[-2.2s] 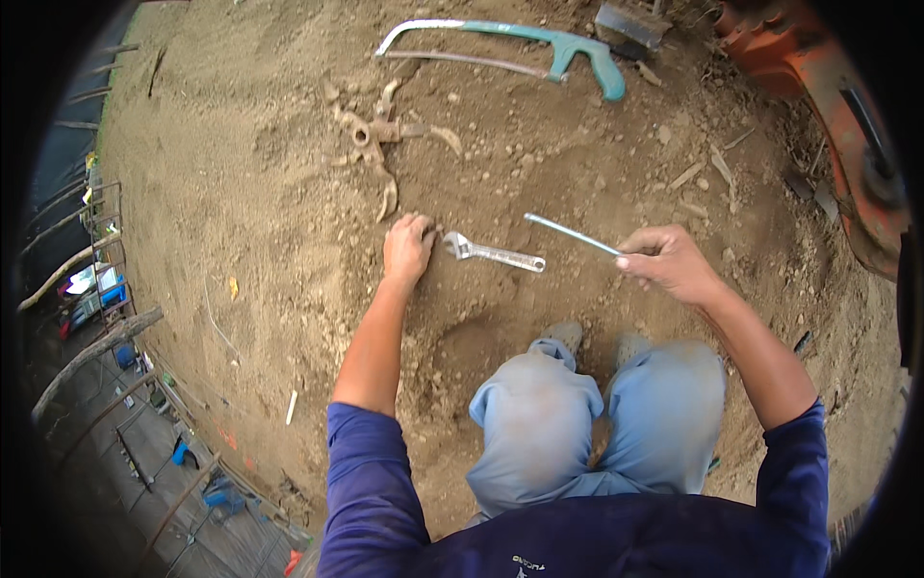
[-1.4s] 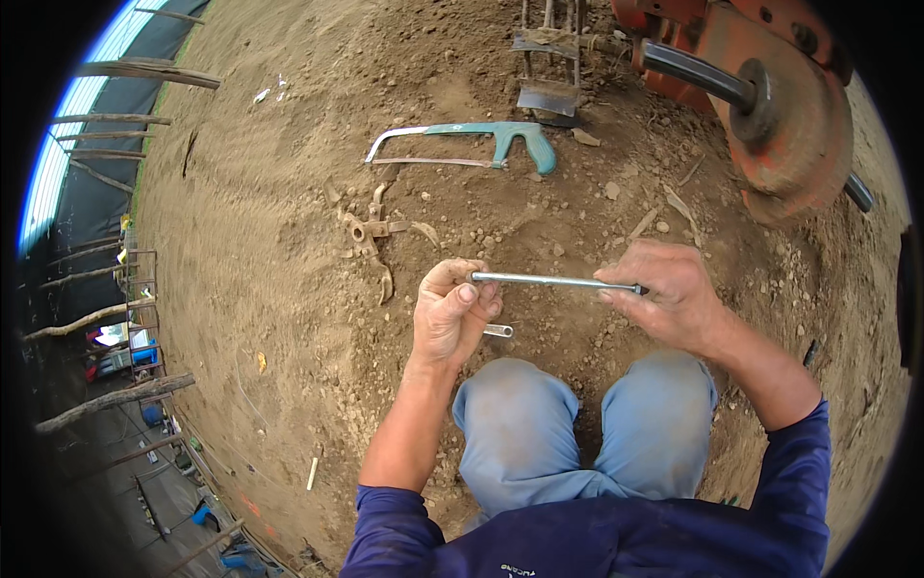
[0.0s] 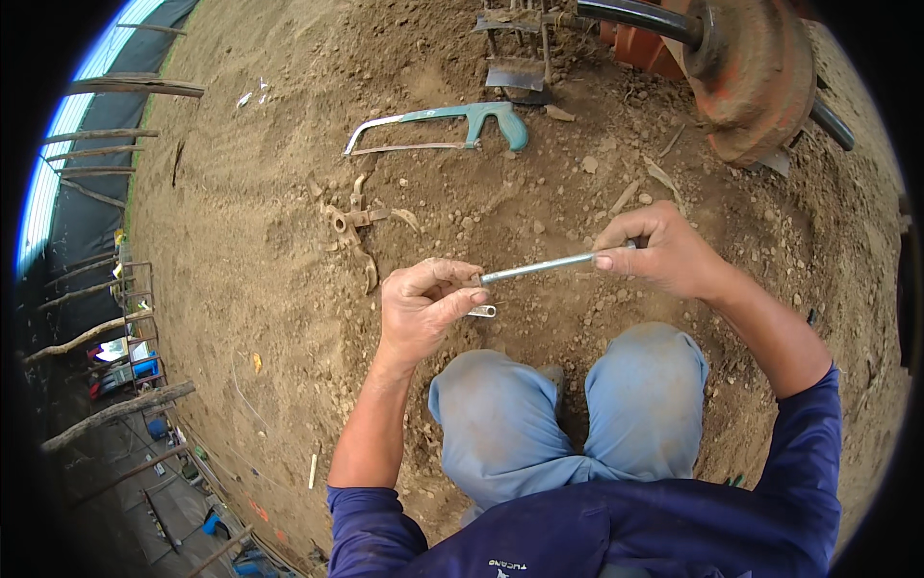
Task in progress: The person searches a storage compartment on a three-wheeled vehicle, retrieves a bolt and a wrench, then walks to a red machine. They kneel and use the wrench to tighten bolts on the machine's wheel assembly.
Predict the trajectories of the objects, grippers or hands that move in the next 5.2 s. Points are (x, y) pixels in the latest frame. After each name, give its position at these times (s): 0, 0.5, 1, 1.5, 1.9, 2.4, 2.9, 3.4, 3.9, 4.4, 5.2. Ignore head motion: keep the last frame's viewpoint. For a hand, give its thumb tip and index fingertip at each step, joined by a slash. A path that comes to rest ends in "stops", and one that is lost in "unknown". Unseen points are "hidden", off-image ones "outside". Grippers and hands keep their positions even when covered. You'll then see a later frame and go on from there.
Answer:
long silver bolt: (552, 263) (548, 266) (538, 274) (538, 292) (527, 293) (512, 305) (510, 274) (499, 272) (575, 269) (853, 168) (779, 33)
left hand: (475, 293)/(470, 271) (481, 298)/(476, 275) (486, 301)/(480, 275) (499, 303)/(494, 305) (488, 287)/(484, 323) (477, 302)/(473, 335) (414, 320)/(407, 325) (411, 300)/(404, 283) (536, 289)/(537, 269) (710, 56)/(639, 13) outside
right hand: (594, 259)/(600, 263) (590, 252)/(600, 257) (572, 250)/(603, 282) (567, 276)/(607, 297) (560, 292)/(589, 276) (543, 301)/(569, 283) (537, 273)/(566, 271) (532, 273)/(547, 276) (636, 276)/(623, 257) (884, 231)/(873, 216) (802, 68)/(788, 61)

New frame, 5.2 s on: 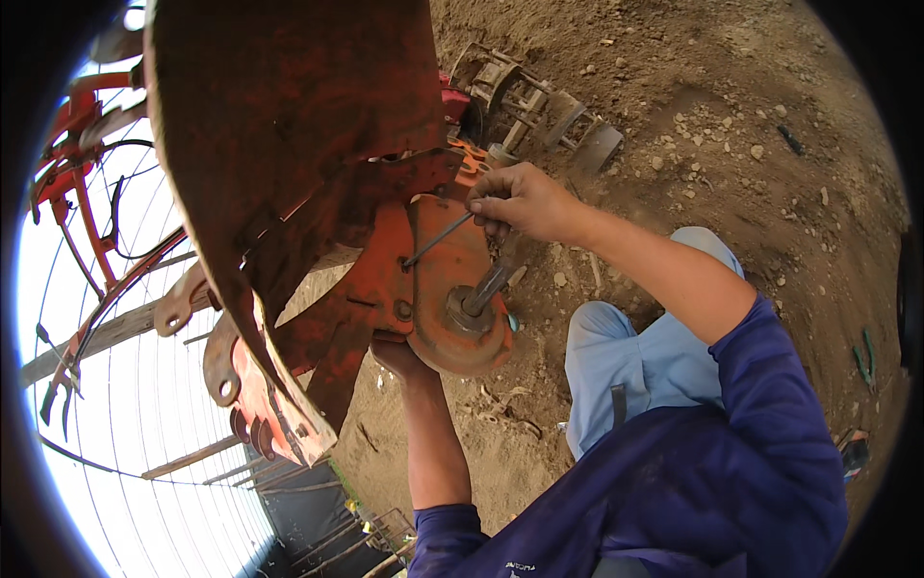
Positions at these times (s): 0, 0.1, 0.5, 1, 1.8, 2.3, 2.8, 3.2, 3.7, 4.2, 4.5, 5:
long silver bolt: (443, 234) (442, 236) (436, 230) (428, 236) (438, 237) (437, 230) (424, 236) (424, 234) (420, 237) (420, 239) (425, 233) (422, 229)
left hand: (369, 314)/(381, 283) (366, 318)/(379, 284) (384, 332)/(384, 312) (263, 518)/(250, 479) (240, 264)/(256, 253) (226, 364)/(234, 333) (229, 278)/(242, 260) (227, 280)/(240, 264) (256, 236)/(268, 228) (262, 220)/(274, 214) (255, 234)/(257, 217) (412, 498)/(385, 465)
right hand: (473, 205)/(470, 211) (471, 213)/(467, 215) (457, 206)/(450, 205) (454, 207)/(444, 204) (465, 205)/(463, 205) (460, 201)/(458, 202) (436, 200)/(437, 205) (436, 208)/(437, 216) (428, 207)/(432, 214) (433, 208)/(441, 218) (435, 198)/(445, 216) (418, 180)/(438, 207)

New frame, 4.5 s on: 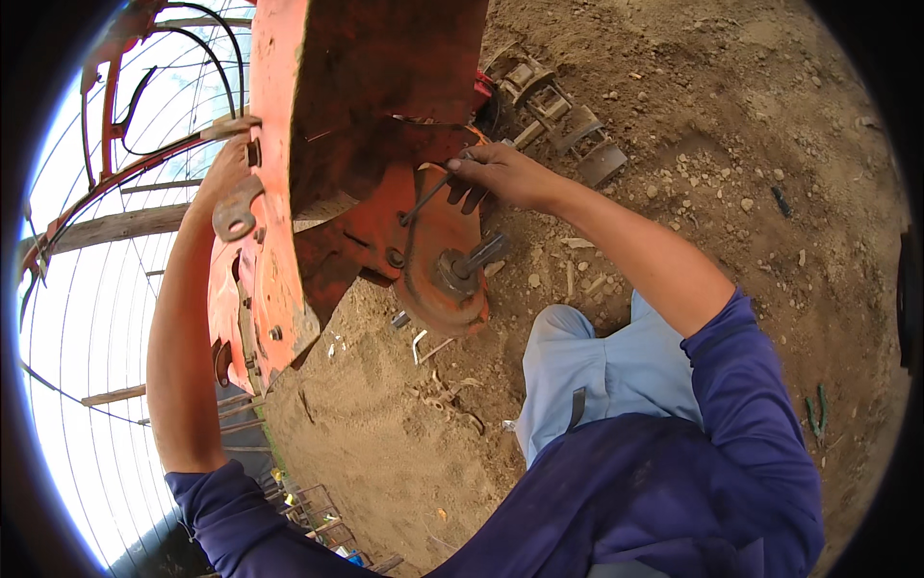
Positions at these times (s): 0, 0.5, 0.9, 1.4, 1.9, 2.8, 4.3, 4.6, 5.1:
left hand: (268, 155)/(274, 141) (371, 441)/(347, 405) (373, 239)/(369, 229) (373, 244)/(373, 233) (363, 258)/(358, 246) (357, 259)/(343, 237) (366, 245)/(358, 228) (389, 267)/(373, 247) (421, 277)/(404, 253)
right hand: (451, 163)/(453, 185) (440, 144)/(449, 175) (443, 150)/(458, 175) (440, 162)/(455, 178) (438, 166)/(456, 168) (438, 171)/(460, 177) (444, 166)/(482, 189) (453, 163)/(477, 178) (467, 146)/(485, 154)

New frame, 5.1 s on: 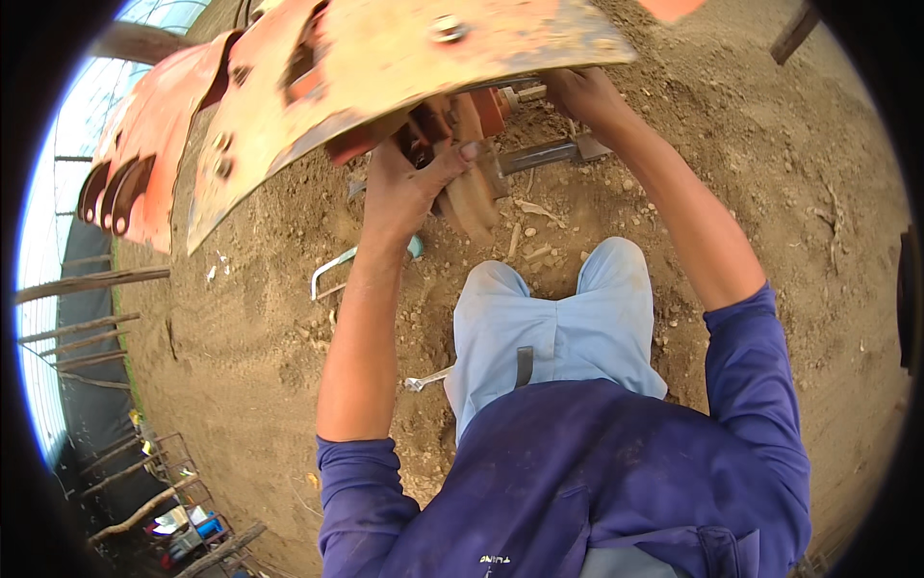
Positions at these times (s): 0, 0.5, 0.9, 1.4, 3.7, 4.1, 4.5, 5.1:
left hand: (470, 153)/(441, 126) (493, 204)/(429, 156) (496, 194)/(435, 160) (497, 195)/(447, 160) (154, 238)/(258, 154) (216, 158)/(303, 185) (247, 173)/(327, 199) (254, 195)/(339, 230)
right hand: (535, 64)/(535, 81) (535, 48)/(545, 59) (510, 39)/(524, 52) (531, 26)/(543, 42) (532, 27)/(536, 36) (519, 32)/(525, 39) (529, 30)/(534, 37) (515, 29)/(518, 35)

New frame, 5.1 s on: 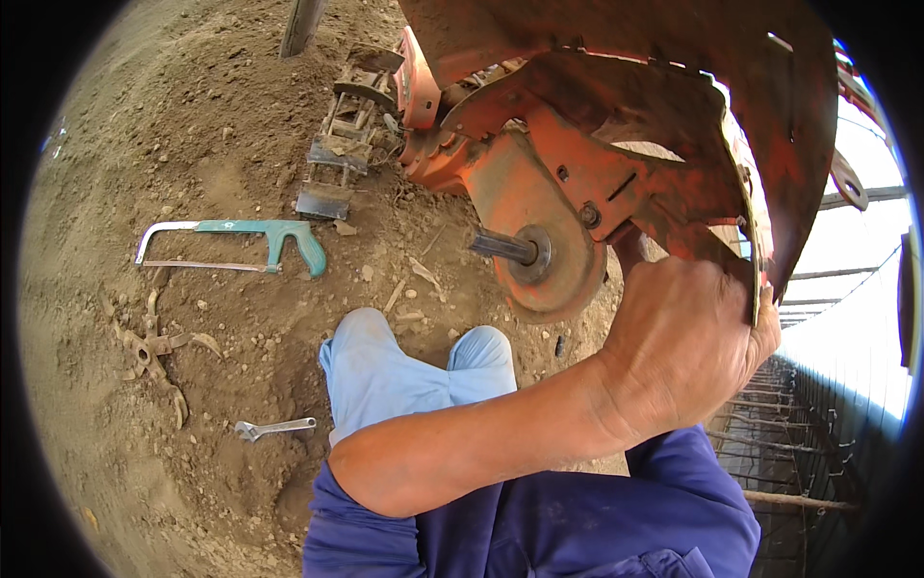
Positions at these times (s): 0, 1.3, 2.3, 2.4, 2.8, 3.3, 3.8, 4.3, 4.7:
long silver bolt: hidden hidden (567, 177) (564, 172) (604, 180) (573, 293) (553, 337) (545, 340) (525, 373)
left hand: (763, 300)/(719, 330) (728, 322)/(732, 298) (763, 256)/(705, 288) (764, 263)/(709, 294) (767, 266)/(710, 307) (773, 254)/(720, 292) (686, 337)/(648, 349) (548, 370)/(539, 366) (504, 402)/(496, 401)
right hand: (620, 176)/(610, 176) (599, 159)/(589, 154) (577, 183)/(578, 187) (577, 183)/(579, 187) (625, 209)/(621, 205) (583, 326)/(581, 321) (565, 370)/(566, 367) (532, 364)/(511, 368) (533, 365)/(519, 364)

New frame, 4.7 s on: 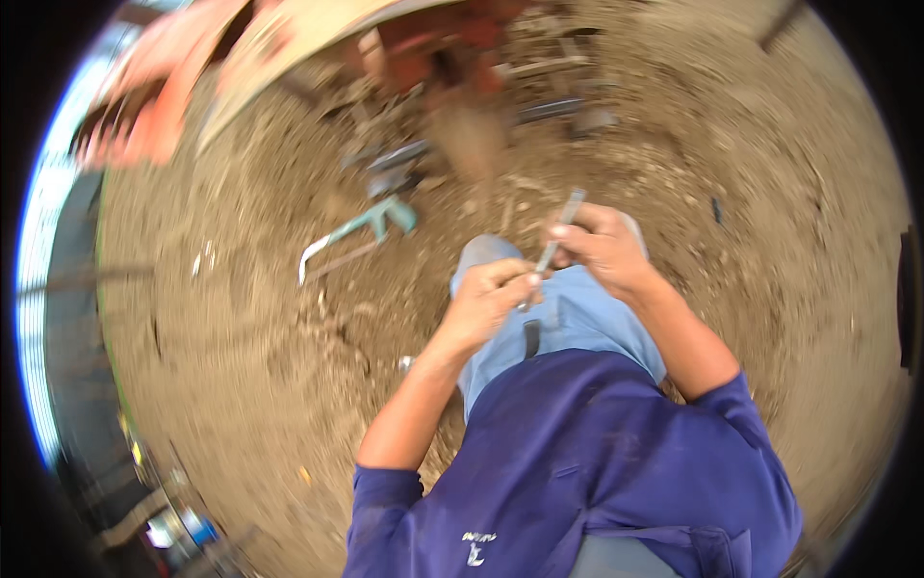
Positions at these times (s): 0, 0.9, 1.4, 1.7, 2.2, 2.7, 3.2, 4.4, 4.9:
long silver bolt: (553, 246) (547, 213) (513, 73) hidden hidden hidden hidden hidden (528, 303)
left hand: (530, 284)/(537, 285) (468, 288)/(455, 262) (438, 114)/(423, 93) (438, 107)/(427, 97) (436, 106)/(422, 91) (449, 102)/(434, 91) (451, 112)/(429, 86) (524, 302)/(509, 313) (525, 304)/(513, 311)
right hand: (549, 234)/(543, 238) (549, 216)/(539, 205) (507, 74)/(495, 71) (499, 71)/(487, 66) (527, 73)/(520, 37) (504, 79)/(496, 51) (501, 90)/(504, 73) (534, 312)/(541, 305) (542, 309)/(544, 299)

